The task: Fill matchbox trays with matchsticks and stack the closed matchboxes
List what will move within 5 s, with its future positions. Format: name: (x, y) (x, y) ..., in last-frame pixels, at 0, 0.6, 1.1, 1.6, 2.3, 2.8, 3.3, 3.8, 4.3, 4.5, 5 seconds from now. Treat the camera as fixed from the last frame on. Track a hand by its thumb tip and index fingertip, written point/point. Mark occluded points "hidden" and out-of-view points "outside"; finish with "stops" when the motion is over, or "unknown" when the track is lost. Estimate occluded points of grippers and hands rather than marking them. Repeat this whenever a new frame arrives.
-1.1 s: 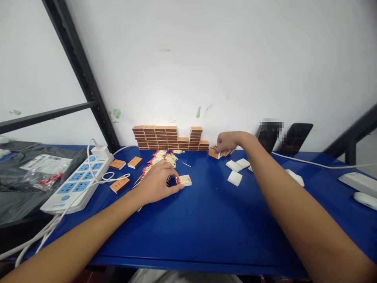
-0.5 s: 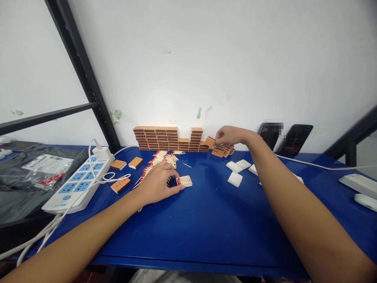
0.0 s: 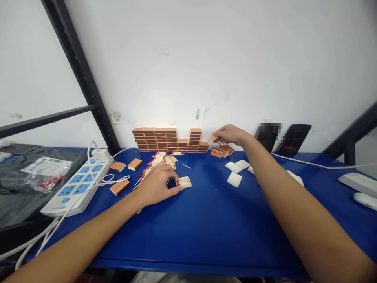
closed orange matchbox: (214, 138) (205, 142) stops
matchbox tray filled with matches: (183, 182) (183, 182) (183, 182) (183, 182) (183, 182) (183, 182) (183, 182) (186, 183) (187, 183) (189, 180) (198, 167)
left hand: (183, 188)/(179, 182) (184, 188)/(178, 182) (184, 188)/(178, 182) (183, 188)/(179, 182) (183, 188)/(179, 182) (184, 189)/(180, 183) (185, 188)/(181, 181) (187, 190)/(182, 182) (172, 168)/(165, 158) (147, 157)/(137, 154) (140, 164)/(130, 163)
right hand: (210, 136)/(214, 139) (202, 145)/(209, 147) (206, 146)/(210, 144) (216, 158)/(220, 153) (222, 149)/(225, 147) (224, 153)/(231, 151) (231, 166)/(235, 164) (216, 166)/(220, 166) (192, 190)/(192, 182) (195, 187)/(195, 178) (202, 173)/(204, 167)

